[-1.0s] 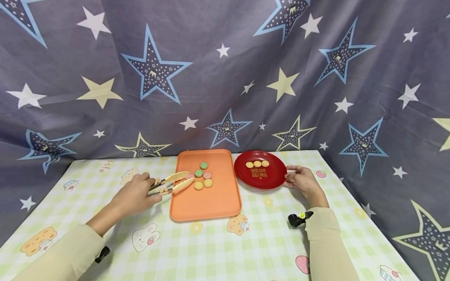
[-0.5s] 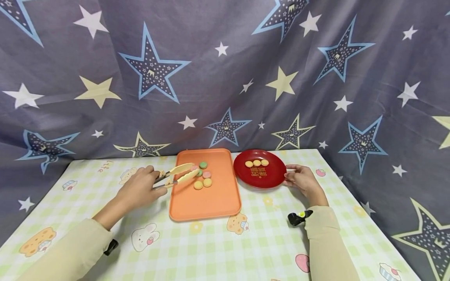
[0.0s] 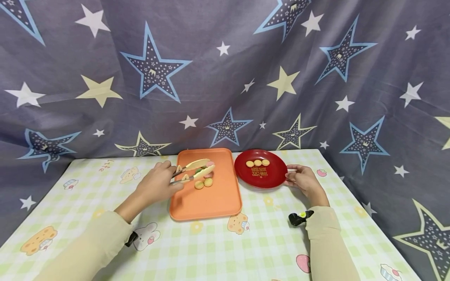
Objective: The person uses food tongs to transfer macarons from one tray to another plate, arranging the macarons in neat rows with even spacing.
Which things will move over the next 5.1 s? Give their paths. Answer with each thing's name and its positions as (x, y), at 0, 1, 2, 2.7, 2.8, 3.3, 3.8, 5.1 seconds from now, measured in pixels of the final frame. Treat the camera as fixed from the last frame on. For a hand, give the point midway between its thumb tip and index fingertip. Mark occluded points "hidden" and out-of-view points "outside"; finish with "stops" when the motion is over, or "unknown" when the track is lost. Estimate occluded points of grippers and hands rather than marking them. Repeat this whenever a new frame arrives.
cream food tongs: (191, 172) (222, 170) (238, 170) (238, 168) (238, 167) (224, 164) (206, 171) (176, 193)
pink macaron: (210, 164) (241, 164) (253, 167) stops
left hand: (174, 180) (205, 180) (223, 178) (223, 175) (222, 174) (210, 172) (191, 179) (157, 201)

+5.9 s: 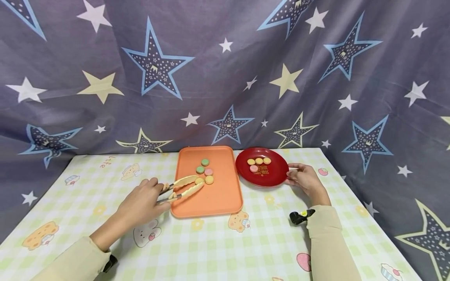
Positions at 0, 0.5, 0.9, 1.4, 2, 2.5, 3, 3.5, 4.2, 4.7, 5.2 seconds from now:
cream food tongs: (180, 190) (183, 179) (194, 171) (218, 168) (244, 169) (247, 171) (247, 170) (248, 171) (238, 167) (220, 169) (200, 174)
yellow macaron: (200, 180) (203, 170) (216, 163) (238, 161) (261, 164) (263, 166) stops
left hand: (161, 198) (163, 190) (178, 180) (202, 178) (226, 176) (231, 181) (232, 179) (233, 180) (223, 173) (205, 176) (184, 182)

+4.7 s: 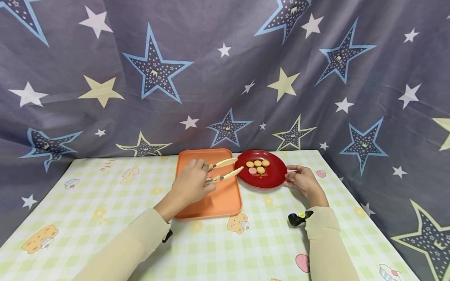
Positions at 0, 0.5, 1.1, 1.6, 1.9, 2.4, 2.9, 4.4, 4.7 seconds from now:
cream food tongs: (219, 171) (199, 176) (178, 178) (178, 180) (179, 179) (180, 179) (182, 174) (221, 169) (230, 169)
green macaron: (199, 172) (199, 172) (199, 172) (199, 172) (199, 172) (198, 171) (200, 166) (241, 162) (248, 164)
left hand: (204, 178) (184, 184) (162, 187) (164, 187) (165, 187) (165, 187) (165, 183) (206, 177) (214, 178)

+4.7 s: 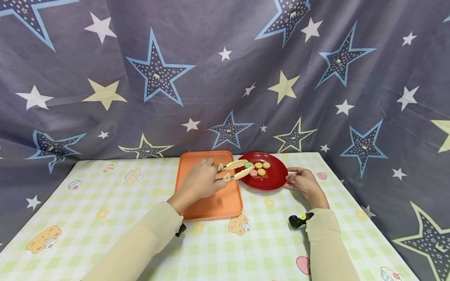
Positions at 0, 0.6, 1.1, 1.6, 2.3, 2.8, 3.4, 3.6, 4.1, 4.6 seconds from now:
cream food tongs: (231, 171) (249, 176) (255, 175) (256, 174) (255, 174) (253, 171) (243, 169) (232, 169) (211, 169) (191, 172)
green macaron: (249, 165) (267, 172) stops
left hand: (214, 180) (231, 186) (239, 184) (241, 181) (243, 179) (237, 181) (227, 178) (219, 176) (195, 176) (179, 179)

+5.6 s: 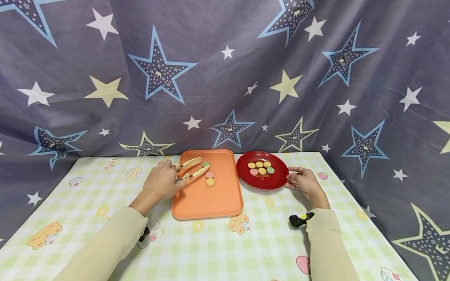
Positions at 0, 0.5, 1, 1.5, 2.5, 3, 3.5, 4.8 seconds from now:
cream food tongs: (186, 170) (189, 170) (190, 171) (192, 170) (214, 168) (228, 171) (238, 172) (244, 174)
green macaron: (206, 165) (206, 165) (206, 165) (207, 162) (231, 161) (245, 165) (254, 169) (256, 176)
left hand: (176, 179) (178, 178) (179, 180) (180, 179) (201, 177) (213, 179) (221, 180) (230, 181)

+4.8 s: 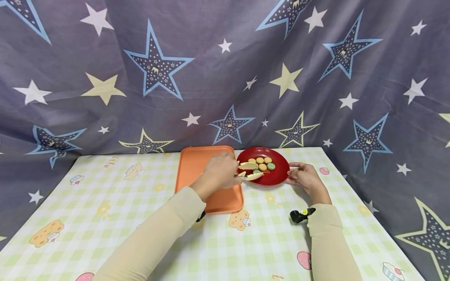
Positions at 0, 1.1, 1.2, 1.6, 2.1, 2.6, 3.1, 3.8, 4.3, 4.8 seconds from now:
cream food tongs: (244, 171) (212, 172) (207, 173) (195, 178) (191, 183) (189, 184) (191, 183) (206, 177) (221, 175) (237, 173)
yellow macaron: (210, 179) (210, 179) (210, 179) (210, 179) (210, 179) (208, 178) (209, 177) (224, 171) (240, 170) (254, 169)
left hand: (229, 178) (197, 181) (192, 182) (180, 188) (174, 192) (172, 195) (174, 194) (189, 186) (205, 184) (218, 182)

